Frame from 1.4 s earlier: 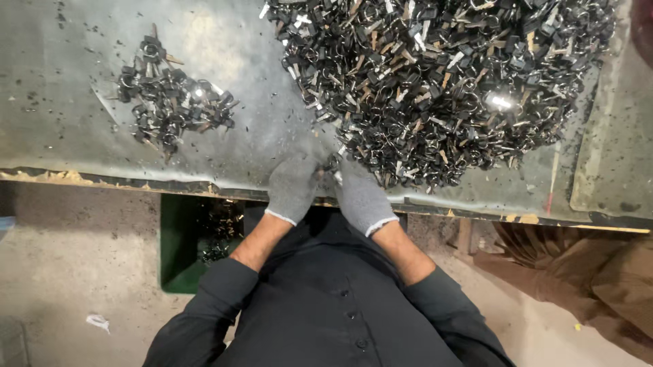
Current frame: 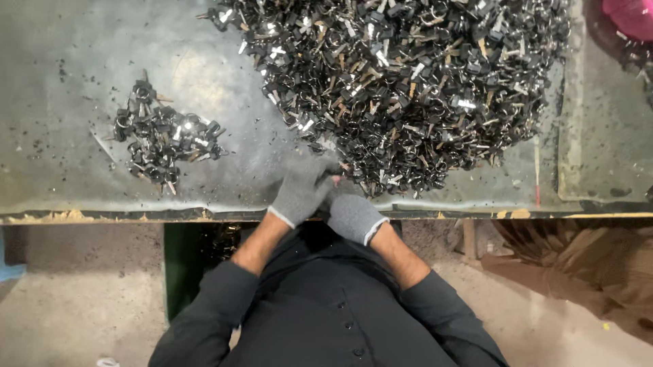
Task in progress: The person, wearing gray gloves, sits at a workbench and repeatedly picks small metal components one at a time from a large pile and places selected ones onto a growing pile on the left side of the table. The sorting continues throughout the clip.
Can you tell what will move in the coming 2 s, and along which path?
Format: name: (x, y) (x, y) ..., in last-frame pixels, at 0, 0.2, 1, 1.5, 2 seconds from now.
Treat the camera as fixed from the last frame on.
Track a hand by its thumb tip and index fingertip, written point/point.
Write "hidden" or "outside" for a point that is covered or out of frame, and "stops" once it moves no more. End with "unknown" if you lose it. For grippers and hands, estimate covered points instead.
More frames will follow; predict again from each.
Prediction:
black-headed keys on a ring: (334, 173) (316, 176) (313, 166) stops
left hand: (331, 178)/(330, 165) (308, 181)/(305, 160) stops
right hand: (329, 204)/(331, 187) (324, 192)/(330, 183) (320, 184)/(324, 180) (326, 186)/(329, 177) (329, 182)/(333, 172)

